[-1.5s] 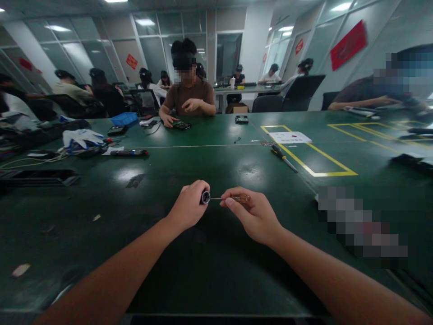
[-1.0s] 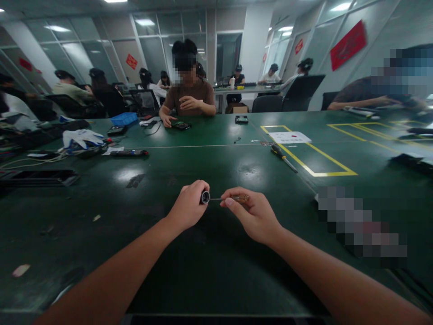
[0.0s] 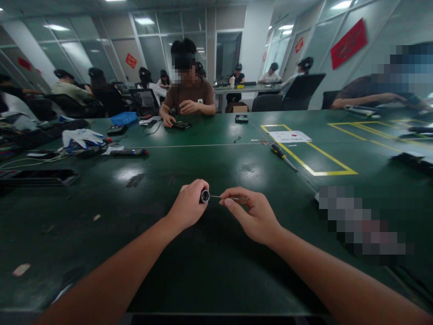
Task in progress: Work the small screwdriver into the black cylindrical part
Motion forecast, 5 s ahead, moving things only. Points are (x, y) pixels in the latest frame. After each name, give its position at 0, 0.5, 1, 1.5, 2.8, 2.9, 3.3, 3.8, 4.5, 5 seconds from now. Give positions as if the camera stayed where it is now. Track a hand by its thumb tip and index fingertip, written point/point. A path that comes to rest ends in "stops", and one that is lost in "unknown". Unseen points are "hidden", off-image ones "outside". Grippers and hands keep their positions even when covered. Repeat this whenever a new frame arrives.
left hand: (204, 197)/(207, 195) (204, 197)/(208, 195) (205, 197)/(207, 195) (215, 197)/(211, 194) (208, 194)/(210, 190) (207, 194)/(210, 189) (203, 193)/(211, 188) stops

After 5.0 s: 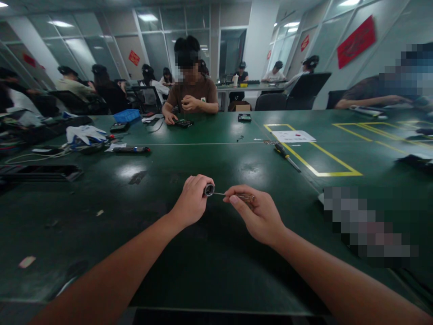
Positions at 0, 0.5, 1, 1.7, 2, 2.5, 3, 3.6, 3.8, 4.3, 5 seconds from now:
small screwdriver: (234, 196) (235, 195) (234, 193) (234, 193) (235, 193) (234, 196) (231, 191) (230, 191) (231, 191) (231, 190) (224, 198)
right hand: (231, 197)/(225, 195) (232, 196)/(226, 195) (231, 195)/(227, 194) (233, 195)/(227, 192) (232, 195)/(226, 193) (229, 198)/(224, 195) (231, 194)/(225, 189) (232, 192)/(227, 188) (232, 192)/(226, 188) (234, 190)/(229, 187) (222, 199)/(214, 202)

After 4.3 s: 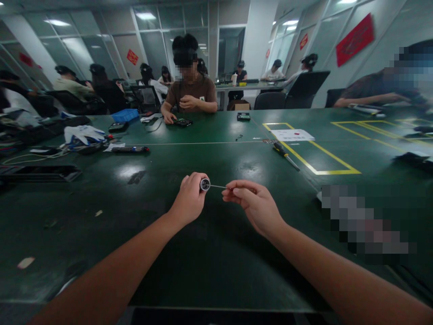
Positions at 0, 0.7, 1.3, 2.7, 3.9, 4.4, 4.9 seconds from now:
small screwdriver: (230, 189) (222, 197) (222, 191) (224, 191) (222, 195) (223, 191) (238, 184)
left hand: (205, 186)/(209, 184) (198, 187)/(208, 183) (201, 184)/(206, 181) (199, 183)/(205, 180) (197, 183)/(206, 180) (194, 182)/(204, 178) (201, 193)/(208, 186)
right hand: (233, 189)/(228, 186) (221, 197)/(213, 201) (222, 192)/(215, 194) (223, 191)/(216, 194) (222, 194)/(214, 197) (222, 193)/(217, 196) (234, 185)/(231, 187)

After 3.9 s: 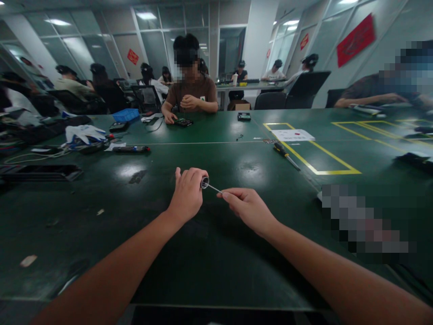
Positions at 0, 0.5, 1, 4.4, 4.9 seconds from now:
small screwdriver: (223, 194) (224, 191) (239, 183) (236, 184) (235, 185)
left hand: (198, 183)/(207, 179) (195, 182)/(205, 178) (202, 193)/(209, 185) unknown
right hand: (223, 193)/(215, 197) (224, 192)/(218, 195) (235, 185)/(232, 187) (236, 192)/(232, 178) (236, 192)/(232, 176)

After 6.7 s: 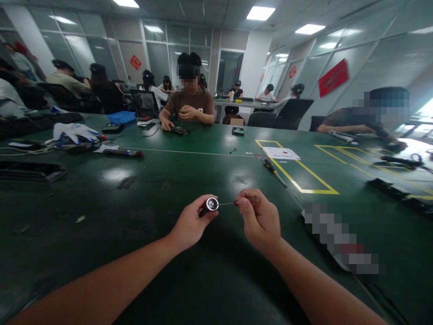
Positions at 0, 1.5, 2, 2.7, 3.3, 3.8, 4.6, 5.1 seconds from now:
small screwdriver: (237, 203) (233, 203) (230, 203) stops
right hand: (240, 198)/(237, 203) (236, 199)/(234, 202) (233, 202)/(231, 203) (231, 204)/(229, 204) (229, 204)/(226, 201) (230, 206)/(228, 206) stops

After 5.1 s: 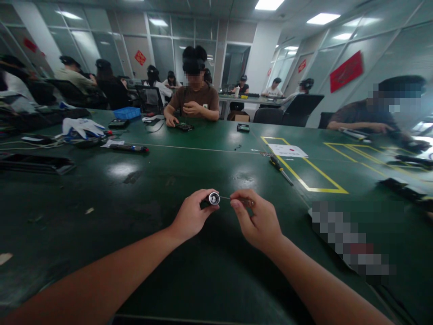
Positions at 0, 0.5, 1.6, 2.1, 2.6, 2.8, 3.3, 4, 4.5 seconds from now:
right hand: (234, 201)/(233, 200) (233, 203)/(231, 202) (230, 205)/(229, 204) (233, 202)/(231, 203) (233, 200)/(231, 199) (237, 198)/(235, 198) (238, 199)/(235, 199) (230, 204)/(225, 205) (231, 205)/(225, 208)

